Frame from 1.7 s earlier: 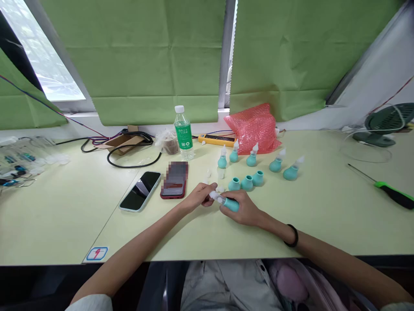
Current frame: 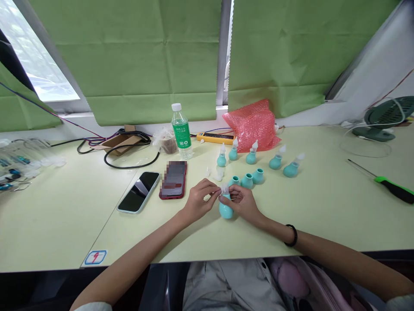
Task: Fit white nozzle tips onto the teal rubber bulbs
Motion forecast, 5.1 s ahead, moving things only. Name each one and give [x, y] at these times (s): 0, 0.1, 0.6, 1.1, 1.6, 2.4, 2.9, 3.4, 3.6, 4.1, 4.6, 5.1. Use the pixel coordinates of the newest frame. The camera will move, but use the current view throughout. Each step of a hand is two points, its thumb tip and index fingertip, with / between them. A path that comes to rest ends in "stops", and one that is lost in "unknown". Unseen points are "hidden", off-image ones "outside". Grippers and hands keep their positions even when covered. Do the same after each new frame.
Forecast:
teal rubber bulb: [226, 208] [226, 208] [233, 205] [236, 195] [226, 207] [279, 169] [270, 175] stops
teal rubber bulb: [290, 170] [290, 170] [290, 170] [290, 170] [290, 170] [290, 170] [290, 170] [313, 167] [289, 200] [251, 221] [249, 217] [247, 214]
translucent white nozzle: [225, 190] [225, 190] [224, 189] [225, 186] [216, 201] [211, 181] hidden hidden hidden hidden hidden hidden
translucent white nozzle: [299, 159] [299, 159] [299, 159] [299, 159] [299, 159] hidden hidden [320, 158] [270, 184] [235, 212] [233, 209] [233, 208]
left hand: [221, 194]/[223, 194] [221, 193]/[222, 194] [217, 187]/[218, 192] [209, 181]/[208, 182] [223, 193]/[212, 206] [210, 186]/[213, 179] [211, 186]/[214, 180] [211, 187]/[215, 182] [225, 201]/[225, 194] [231, 206]/[226, 205] [231, 205]/[228, 200] [216, 176]/[221, 168]
right hand: [221, 202]/[226, 197] [221, 201]/[225, 196] [229, 193]/[223, 191] [226, 195]/[224, 187] [217, 209]/[217, 211] [275, 170]/[273, 162] [282, 171]/[290, 157] [305, 165]/[310, 157] [268, 191]/[270, 181] [241, 211]/[236, 203] [238, 207]/[234, 200] [235, 208]/[231, 200]

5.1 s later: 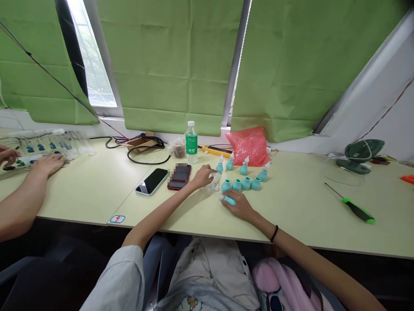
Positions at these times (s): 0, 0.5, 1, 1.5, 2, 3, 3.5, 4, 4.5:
teal rubber bulb: [230, 200] [228, 195] [226, 192] [225, 192] [227, 189] [225, 193] [226, 196] stops
translucent white nozzle: [221, 197] [220, 193] [219, 187] [219, 187] [220, 186] [218, 190] [216, 192] [216, 193] [216, 188]
left hand: [213, 177]/[217, 172] [218, 192]/[223, 186] [218, 191]/[221, 191] [217, 190]/[218, 191] [217, 189]/[218, 191] [220, 191]/[214, 198] [216, 185]/[213, 198] [219, 197]/[214, 204] [218, 190]/[211, 198]
right hand: [224, 201]/[222, 196] [222, 198]/[220, 195] [222, 197]/[219, 192] [222, 198]/[221, 191] [223, 195]/[222, 190] [220, 200]/[218, 194] [218, 204]/[219, 200] [217, 205]/[218, 204] [221, 205]/[220, 201]

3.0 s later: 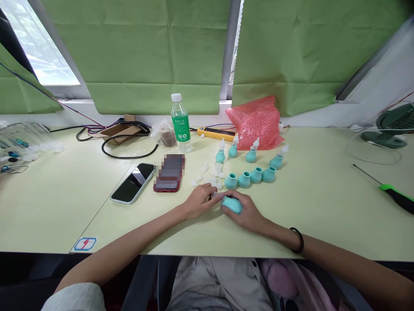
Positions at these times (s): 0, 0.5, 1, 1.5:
teal rubber bulb: [232, 205] [234, 211] [232, 211] [237, 215]
left hand: [223, 195]/[215, 204] [218, 186]/[215, 206] [223, 204]/[215, 214] [221, 194]/[211, 206]
right hand: [224, 208]/[221, 198] [222, 215]/[222, 207] [221, 216]/[221, 213] [226, 219]/[224, 211]

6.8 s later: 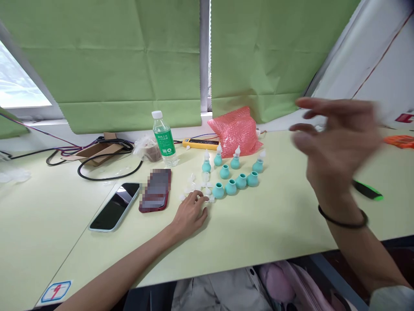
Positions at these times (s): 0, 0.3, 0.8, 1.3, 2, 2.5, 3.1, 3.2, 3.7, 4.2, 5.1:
teal rubber bulb: [257, 167] [257, 167] [257, 156] [215, 220] [215, 210] [218, 215] [215, 211] [215, 211] [216, 208] [214, 208] [215, 214]
translucent white nozzle: [262, 156] [262, 156] [266, 146] [201, 211] [205, 200] [207, 199] [201, 205] [202, 206] [204, 200] [203, 199] [208, 203]
left hand: [205, 209]/[209, 200] [205, 209]/[210, 200] [204, 205]/[207, 196] [199, 194]/[191, 213] [196, 199]/[203, 191] [203, 198]/[205, 204] [206, 205]/[207, 204] [205, 206]/[208, 204] [201, 203]/[206, 198] [201, 203]/[204, 201] [207, 206]/[206, 203]

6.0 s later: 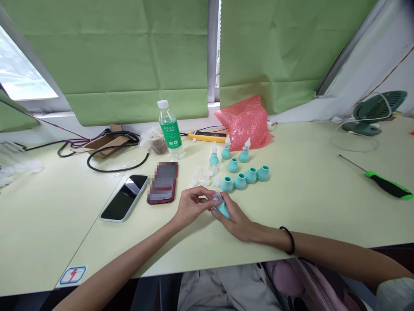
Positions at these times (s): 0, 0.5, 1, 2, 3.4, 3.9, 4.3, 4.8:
translucent white nozzle: [217, 199] [218, 198] [219, 193] [221, 194] [222, 188] [219, 193] [213, 207] [209, 201]
left hand: [218, 205]/[215, 197] [217, 200]/[216, 194] [216, 198]/[218, 199] [215, 197]/[217, 200] [204, 192]/[205, 192] [204, 188]/[209, 186] [218, 200]/[207, 215] [209, 190]/[200, 205]
right hand: [214, 210]/[213, 203] [216, 210]/[214, 196] [216, 206]/[215, 190] [218, 206]/[217, 194] [220, 201]/[220, 197] [218, 203]/[218, 201] [213, 215]/[214, 214] [212, 213]/[214, 212]

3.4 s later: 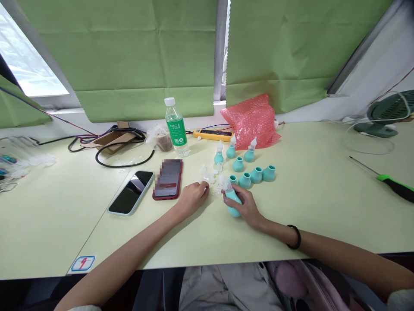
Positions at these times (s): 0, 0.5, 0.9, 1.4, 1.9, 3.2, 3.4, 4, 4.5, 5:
teal rubber bulb: [234, 203] [231, 201] [228, 210] [226, 208] hidden [271, 153] [269, 158] [264, 162] stops
teal bulb with white nozzle: [250, 154] [250, 154] [250, 154] [250, 154] [250, 154] [250, 154] [250, 154] [255, 141] [222, 211] [224, 209]
translucent white nozzle: [227, 186] [223, 191] [217, 204] [213, 199] [201, 176] hidden hidden hidden hidden hidden
left hand: [209, 189]/[209, 189] [209, 186]/[213, 183] [223, 198]/[212, 212] [214, 188]/[205, 202] [205, 174]/[204, 180] [207, 191]/[209, 180] [208, 200]/[207, 180] [209, 195]/[210, 177] [217, 194]/[216, 194] [217, 196]/[220, 197]
right hand: [225, 199]/[224, 194] [223, 201]/[223, 199] [217, 213]/[218, 211] [216, 210]/[218, 209] unknown

